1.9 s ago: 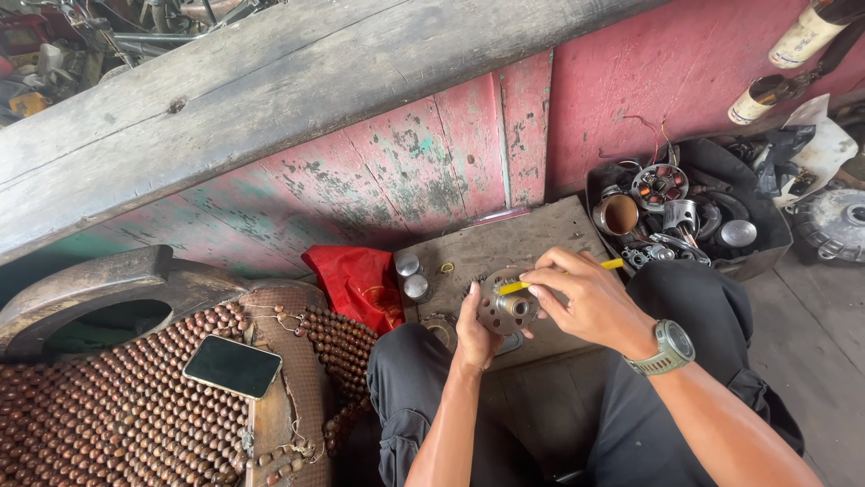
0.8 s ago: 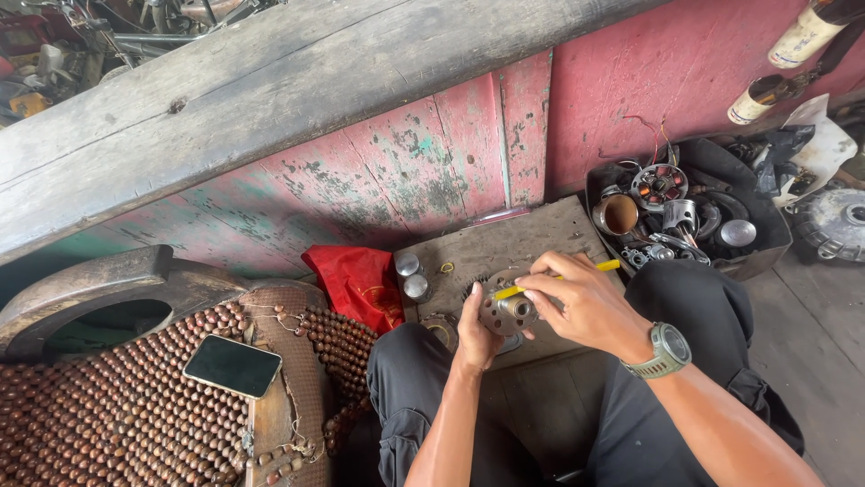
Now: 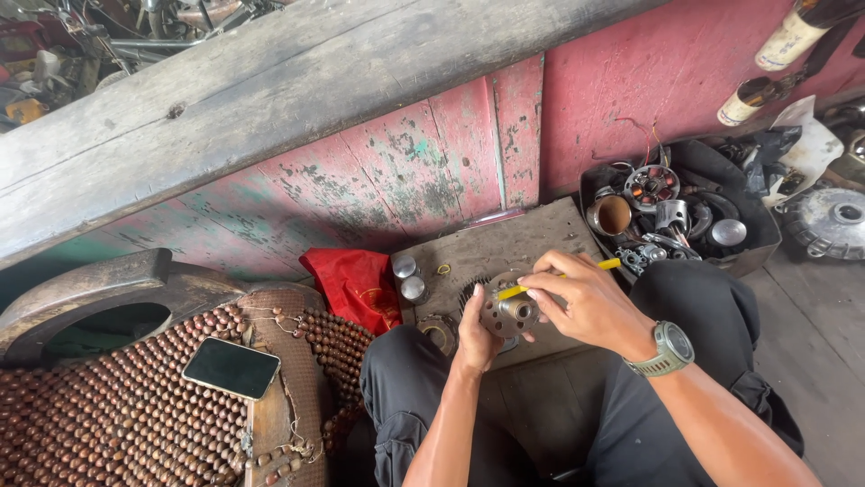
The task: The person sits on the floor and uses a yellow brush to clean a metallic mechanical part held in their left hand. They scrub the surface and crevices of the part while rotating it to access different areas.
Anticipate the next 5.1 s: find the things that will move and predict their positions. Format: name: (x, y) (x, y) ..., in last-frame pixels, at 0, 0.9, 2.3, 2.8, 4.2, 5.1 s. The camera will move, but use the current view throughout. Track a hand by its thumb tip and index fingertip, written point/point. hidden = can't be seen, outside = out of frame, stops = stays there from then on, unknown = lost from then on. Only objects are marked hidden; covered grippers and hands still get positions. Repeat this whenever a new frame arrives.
yellow toothbrush: (557, 279) (626, 292) (561, 207) (560, 214) stops
metal gear with hub: (510, 306) (547, 324) (519, 264) stops
left hand: (469, 277)/(531, 292) (513, 293)/(558, 265) (489, 224)/(548, 236) stops
right hand: (532, 291)/(523, 288) (598, 307)/(589, 302) (536, 227)/(550, 226) (535, 232)/(551, 231) (533, 235)/(545, 235) (536, 237)/(548, 237)

